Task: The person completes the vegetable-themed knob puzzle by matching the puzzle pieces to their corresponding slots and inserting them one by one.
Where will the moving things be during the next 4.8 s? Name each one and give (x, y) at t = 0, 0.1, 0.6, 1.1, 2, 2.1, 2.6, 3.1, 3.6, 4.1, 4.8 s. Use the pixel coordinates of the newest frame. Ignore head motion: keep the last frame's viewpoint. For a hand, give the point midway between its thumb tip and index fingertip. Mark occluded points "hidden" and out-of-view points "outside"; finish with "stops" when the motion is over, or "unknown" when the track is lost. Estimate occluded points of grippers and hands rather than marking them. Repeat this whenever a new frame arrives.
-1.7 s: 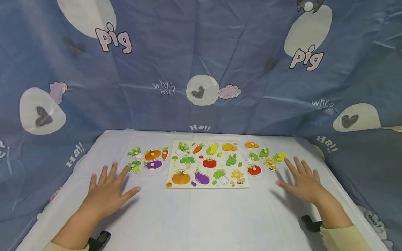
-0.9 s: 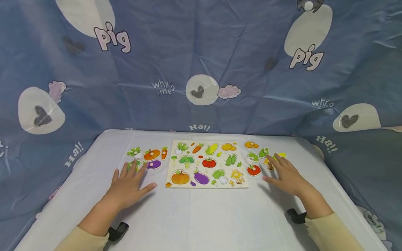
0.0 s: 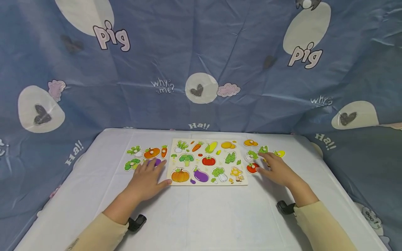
red tomato puzzle piece: (252, 168) (252, 168) (252, 168) (252, 168) (253, 167) (253, 167) (252, 167) (253, 168) (246, 164) (231, 158) (209, 159)
right hand: (253, 162) (252, 161) (248, 162) (246, 166) (246, 168) (246, 168) (247, 167) (248, 167) (242, 164) (226, 157) (205, 157)

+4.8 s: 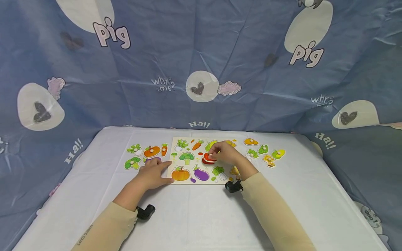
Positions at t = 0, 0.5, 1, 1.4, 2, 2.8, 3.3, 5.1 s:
right hand: (206, 156) (203, 159) (203, 159) (203, 159) (213, 153) (237, 150) (244, 152) (245, 155)

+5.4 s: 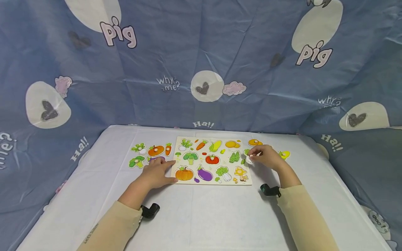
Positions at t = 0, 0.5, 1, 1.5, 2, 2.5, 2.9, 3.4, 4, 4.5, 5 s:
green and white cabbage puzzle piece: (249, 156) (239, 160) (228, 168) (224, 172) stops
right hand: (245, 157) (235, 162) (224, 169) (220, 174) (220, 175) (220, 175) (225, 169) (239, 162) (254, 160) (266, 160) (268, 159)

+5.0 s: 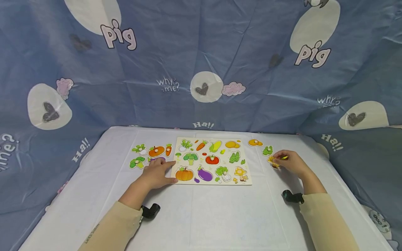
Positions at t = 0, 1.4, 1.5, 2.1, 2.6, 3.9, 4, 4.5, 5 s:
yellow mushroom puzzle piece: (274, 162) (272, 164) (271, 165) (263, 167) (255, 171) (241, 174) stops
right hand: (268, 159) (266, 163) (265, 163) (258, 166) (249, 169) (235, 173) stops

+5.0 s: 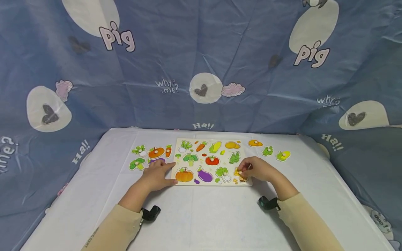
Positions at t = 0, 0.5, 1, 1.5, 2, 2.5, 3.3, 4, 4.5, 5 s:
green pea pod puzzle piece: (268, 151) (268, 151) (268, 151) (268, 151) (268, 151) (267, 152) (267, 152) (265, 153) (259, 153) (248, 154)
right hand: (236, 172) (244, 164) (253, 154) (260, 147) (263, 145) (263, 149) (263, 151) (261, 151) (254, 152) (243, 152)

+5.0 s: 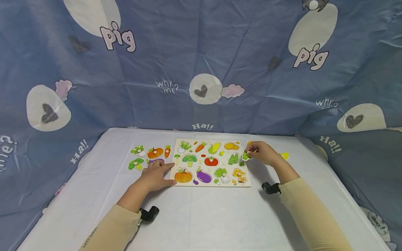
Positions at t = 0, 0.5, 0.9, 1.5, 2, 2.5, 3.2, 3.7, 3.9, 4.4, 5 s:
green pea pod puzzle piece: (247, 155) (237, 158) (233, 160) stops
right hand: (242, 153) (233, 156) (229, 158) (228, 158) (228, 159) (229, 158) (238, 154) (251, 155) (257, 155) (269, 154) (274, 155)

